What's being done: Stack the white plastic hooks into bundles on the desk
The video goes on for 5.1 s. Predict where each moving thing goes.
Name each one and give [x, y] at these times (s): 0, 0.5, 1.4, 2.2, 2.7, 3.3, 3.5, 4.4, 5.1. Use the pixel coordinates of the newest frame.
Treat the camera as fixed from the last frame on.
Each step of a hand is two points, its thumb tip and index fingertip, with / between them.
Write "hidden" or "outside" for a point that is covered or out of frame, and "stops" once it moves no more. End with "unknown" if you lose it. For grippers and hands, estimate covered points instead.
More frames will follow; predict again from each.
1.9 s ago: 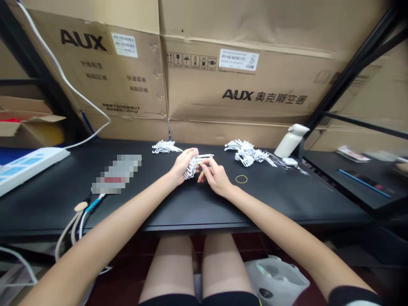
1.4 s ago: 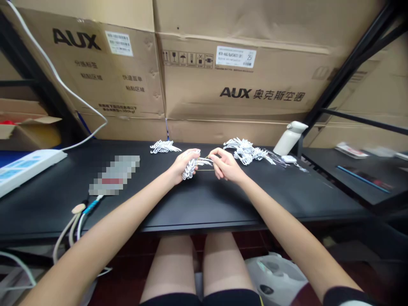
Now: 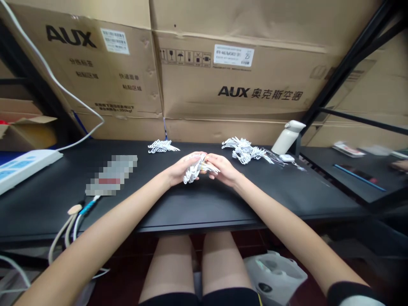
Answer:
left hand: [202, 158]/[206, 155] [200, 167]/[206, 159] [206, 162]/[203, 158] [204, 161]/[201, 158] [204, 161]/[202, 157] [204, 163]/[203, 160] [208, 172]/[208, 166] [205, 176]/[203, 170] [209, 176]/[205, 163]
right hand: [206, 157]/[207, 163] [210, 156]/[210, 160] [204, 161]/[204, 166] [205, 165]/[205, 166] [206, 167]/[205, 166] [206, 159]/[208, 159] [207, 155]/[210, 157] [215, 152]/[216, 150] [204, 162]/[204, 157]

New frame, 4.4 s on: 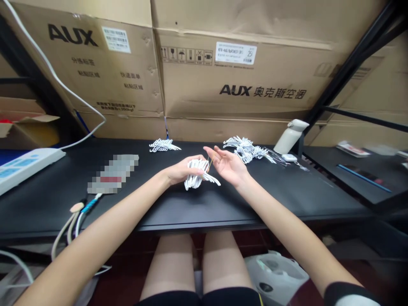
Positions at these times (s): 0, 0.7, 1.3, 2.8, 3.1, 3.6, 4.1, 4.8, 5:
bundle of white plastic hooks: [198, 173] [199, 169] [201, 170] [205, 169] [204, 166] [203, 168] [203, 165] [207, 163] [205, 168]
right hand: [216, 151]/[218, 149] [205, 161]/[205, 156] [202, 167]/[200, 158] [202, 172]/[203, 167] [214, 158]/[215, 156] [211, 167]/[211, 169] [215, 166]/[216, 168] [214, 155]/[215, 159] [211, 168]/[212, 164]

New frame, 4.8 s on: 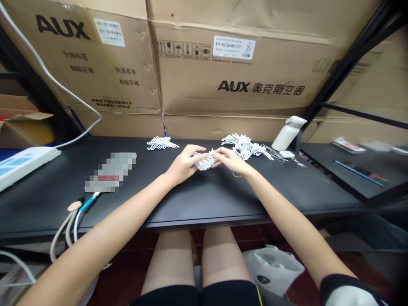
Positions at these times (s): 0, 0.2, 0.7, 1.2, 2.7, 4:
bundle of white plastic hooks: [205, 161] [203, 165] [203, 169] [203, 170] [249, 141] [248, 139]
left hand: [200, 163]/[210, 157] [198, 161]/[206, 158] [198, 164]/[206, 164] [199, 166]/[206, 165] [199, 153]/[198, 156] [170, 140]/[164, 134]
right hand: [213, 153]/[213, 157] [210, 165]/[210, 161] [209, 168]/[209, 168] [206, 168]/[207, 168] [256, 138]/[252, 145] [268, 134]/[260, 136]

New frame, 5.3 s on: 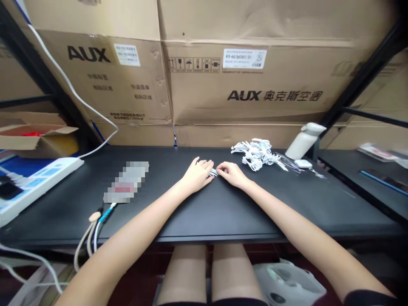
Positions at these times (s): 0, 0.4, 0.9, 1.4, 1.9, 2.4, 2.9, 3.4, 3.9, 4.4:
small pile of white plastic hooks: [209, 173] [208, 171] [207, 165] stops
stack of white plastic hooks: hidden [217, 168] [221, 157] [203, 155] [204, 158] [207, 159] [210, 160] [212, 163] [210, 165] [196, 154]
white plastic hook: hidden hidden hidden hidden hidden [225, 154] [214, 160] hidden hidden hidden
left hand: [213, 176]/[214, 165] [211, 175]/[210, 165] [211, 160]/[211, 150] [208, 154]/[206, 154] [208, 159]/[205, 158] [211, 162]/[209, 161] [214, 164]/[213, 161] [214, 164]/[215, 162] [216, 165]/[216, 164] [197, 147]/[200, 152]
right hand: [218, 171]/[217, 173] [224, 172]/[223, 174] [229, 161]/[228, 162] [220, 162]/[218, 164] [221, 172]/[220, 174] [236, 162]/[235, 163] [226, 164]/[224, 167] [221, 169]/[219, 170] [218, 172]/[216, 174] [215, 177]/[211, 161]

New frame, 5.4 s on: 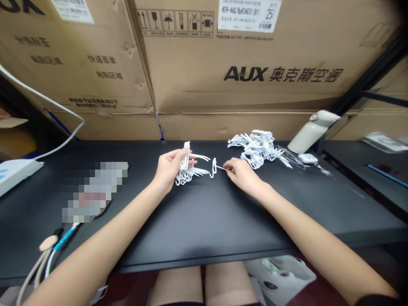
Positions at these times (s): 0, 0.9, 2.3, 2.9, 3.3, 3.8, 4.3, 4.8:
stack of white plastic hooks: [187, 156] [201, 159] [201, 171] [198, 172] [185, 165] [188, 165] [191, 165] [195, 171]
white plastic hook: [215, 167] [207, 159] hidden hidden hidden hidden hidden hidden
left hand: [191, 148]/[192, 153] [204, 162]/[204, 156] [206, 163]/[211, 156] [200, 157]/[203, 159] [184, 145]/[193, 150] [189, 147]/[196, 152] [194, 150]/[198, 156] [205, 166]/[207, 174]
right hand: [228, 170]/[222, 169] [219, 168]/[214, 167] [212, 178]/[211, 183] [213, 175]/[206, 179] [205, 185]/[198, 171] [211, 179]/[203, 174] [216, 178]/[211, 176] [216, 174]/[213, 176]

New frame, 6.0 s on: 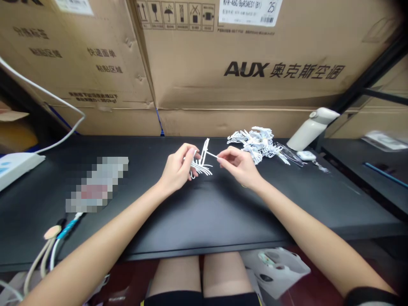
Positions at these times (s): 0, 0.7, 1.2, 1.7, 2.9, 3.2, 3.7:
stack of white plastic hooks: [193, 162] [196, 165] [199, 173] [195, 178] [198, 174] [189, 163] [193, 168]
left hand: [197, 150]/[199, 154] [198, 151]/[200, 154] [206, 158]/[207, 160] [208, 158]/[204, 166] [207, 161]/[208, 168] [192, 145]/[192, 153] [196, 152]/[195, 161]
right hand: [218, 161]/[218, 161] [210, 172]/[210, 172] [206, 177]/[205, 182] [205, 183]/[209, 191] [204, 182]/[205, 188] [210, 171]/[205, 165] [211, 173]/[207, 175]

